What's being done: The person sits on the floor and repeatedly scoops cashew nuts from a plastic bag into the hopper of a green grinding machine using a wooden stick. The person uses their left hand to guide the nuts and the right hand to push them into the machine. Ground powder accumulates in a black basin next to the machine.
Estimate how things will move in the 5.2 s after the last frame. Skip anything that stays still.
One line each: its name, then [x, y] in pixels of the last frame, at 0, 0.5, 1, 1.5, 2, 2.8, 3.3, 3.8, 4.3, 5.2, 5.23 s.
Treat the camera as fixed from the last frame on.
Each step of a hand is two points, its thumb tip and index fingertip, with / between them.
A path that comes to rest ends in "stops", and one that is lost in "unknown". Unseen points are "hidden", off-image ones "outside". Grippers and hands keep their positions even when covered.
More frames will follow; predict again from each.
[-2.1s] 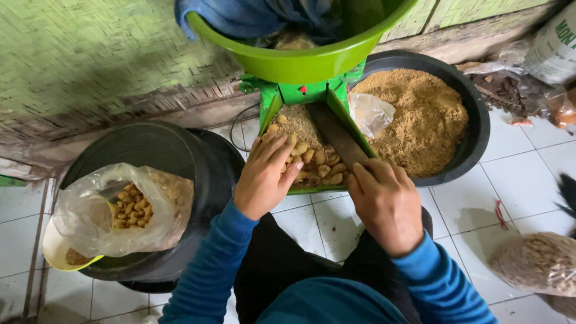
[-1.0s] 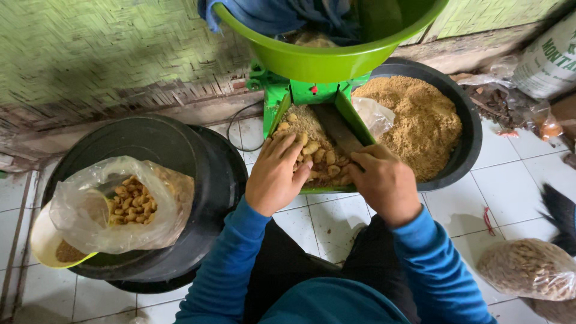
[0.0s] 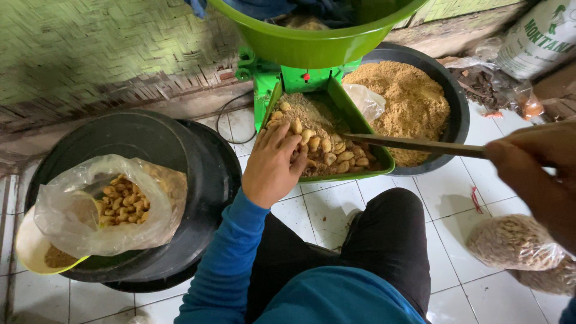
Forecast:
flat wooden stick: [423, 146] [400, 147] [363, 134] [358, 133] [341, 121] [332, 118] [345, 123] [429, 154] [394, 155] [342, 124] [341, 123]
right hand: [489, 148]/[490, 156] [449, 172]/[456, 165] [392, 169]/[400, 160] [384, 170]/[392, 162] [354, 158]/[358, 147] [341, 154]/[345, 144] [358, 162]/[361, 152] [504, 173]/[495, 163] [433, 183]/[441, 176] [357, 160]/[359, 151] [355, 160]/[358, 150]

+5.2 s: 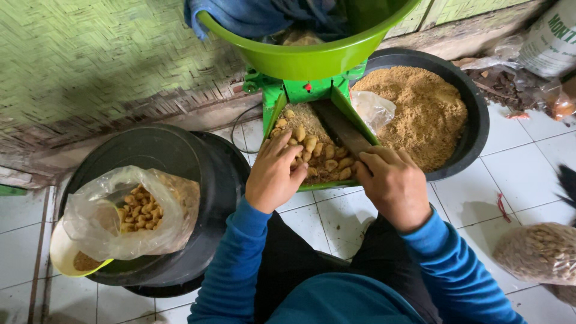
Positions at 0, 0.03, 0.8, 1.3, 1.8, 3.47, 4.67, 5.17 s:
flat wooden stick: [344, 130] [342, 128] [337, 124] [384, 146] [435, 169] [441, 161] [414, 167] [415, 166]
handful of cashew nuts: hidden hidden hidden hidden hidden hidden [133, 207] [120, 222]
left hand: [306, 165]/[299, 149] [305, 165]/[299, 149] [305, 165]/[298, 148] [312, 161]/[307, 138] [333, 166]/[328, 164] [161, 203]/[151, 191] [147, 198]/[136, 197] [126, 211]/[131, 215]
right hand: [359, 164]/[362, 155] [357, 164]/[360, 155] [348, 159]/[351, 149] [422, 172]/[429, 167] [521, 196]/[510, 194] [538, 195]/[528, 196] [508, 199]/[509, 199] [507, 199]/[504, 196]

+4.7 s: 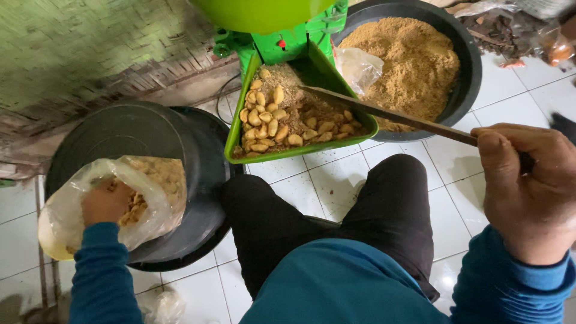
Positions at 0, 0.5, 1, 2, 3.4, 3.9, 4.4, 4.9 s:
flat wooden stick: [396, 117] [398, 117] [400, 120] [400, 122] [325, 89] [315, 84] [367, 109] [368, 115]
handful of cashew nuts: [115, 187] [99, 202] [80, 181] [305, 62] hidden hidden hidden hidden
left hand: [128, 177]/[117, 176] [104, 190]/[111, 195] [85, 171]/[82, 182] [319, 65]/[314, 66] [303, 138]/[302, 123] [306, 139]/[301, 125] [325, 140]/[311, 115] [324, 141]/[307, 115]
right hand: [494, 142]/[496, 142] [493, 142]/[492, 141] [501, 152]/[488, 150] [489, 159]/[494, 164] [345, 126]/[348, 116] [330, 118]/[333, 109] [426, 151]/[436, 144] [419, 151]/[430, 147]

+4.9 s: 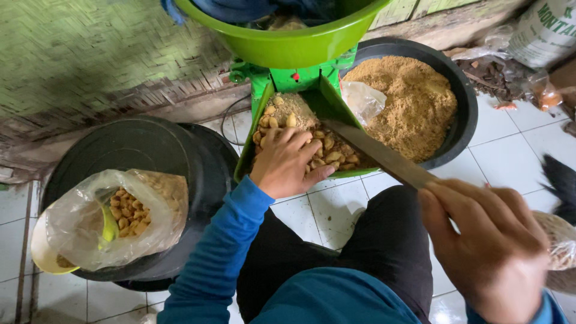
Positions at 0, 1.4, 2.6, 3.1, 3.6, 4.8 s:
flat wooden stick: [380, 154] [340, 128] [369, 135] [395, 160] [375, 149] [351, 131]
right hand: [426, 191]/[437, 188] [356, 164]/[359, 153] [413, 169]/[421, 165] [451, 197]/[458, 192] [411, 182]/[421, 175] [381, 178]/[381, 165]

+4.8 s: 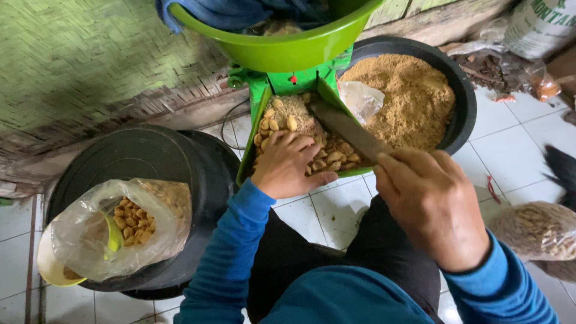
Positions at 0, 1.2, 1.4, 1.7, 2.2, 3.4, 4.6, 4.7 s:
flat wooden stick: [349, 131] [329, 117] [325, 114] [334, 119] [377, 138] [352, 138] [326, 116] [325, 116]
left hand: [335, 180]/[317, 146] [333, 182]/[313, 152] [331, 181]/[307, 157] [334, 180]/[312, 152] [335, 185]/[318, 150] [335, 183]/[315, 153] [332, 182]/[310, 160] [332, 182]/[311, 159]
right hand: [381, 177]/[380, 164] [342, 149]/[342, 138] [340, 150]/[340, 141] [350, 154]/[351, 145] [427, 178]/[432, 166] [381, 180]/[381, 162] [339, 147]/[339, 142] [339, 149]/[340, 144]

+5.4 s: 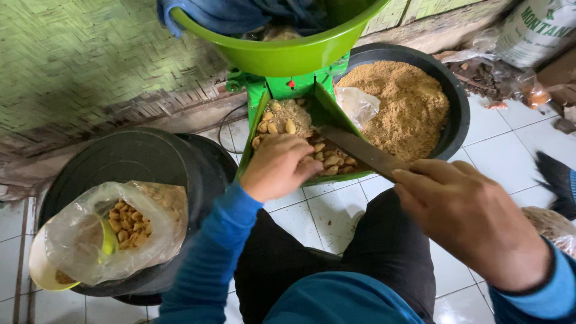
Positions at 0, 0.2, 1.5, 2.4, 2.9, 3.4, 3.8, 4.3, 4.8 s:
flat wooden stick: [363, 151] [369, 143] [386, 164] [322, 121] [319, 120] [356, 158] [410, 184] [425, 179] [388, 167]
left hand: [319, 164]/[307, 152] [291, 113]/[289, 114] [290, 163]/[287, 148] [296, 160]/[282, 144] [297, 161]/[283, 144] [298, 162]/[284, 142] [302, 164]/[297, 141] [315, 160]/[313, 153] [303, 158]/[301, 147]
right hand: [403, 195]/[399, 177] [416, 187]/[416, 168] [455, 214]/[456, 194] [337, 155]/[336, 143] [333, 155]/[333, 143] [396, 210]/[393, 190] [496, 228]/[487, 204] [512, 228]/[502, 199] [436, 208]/[440, 191]

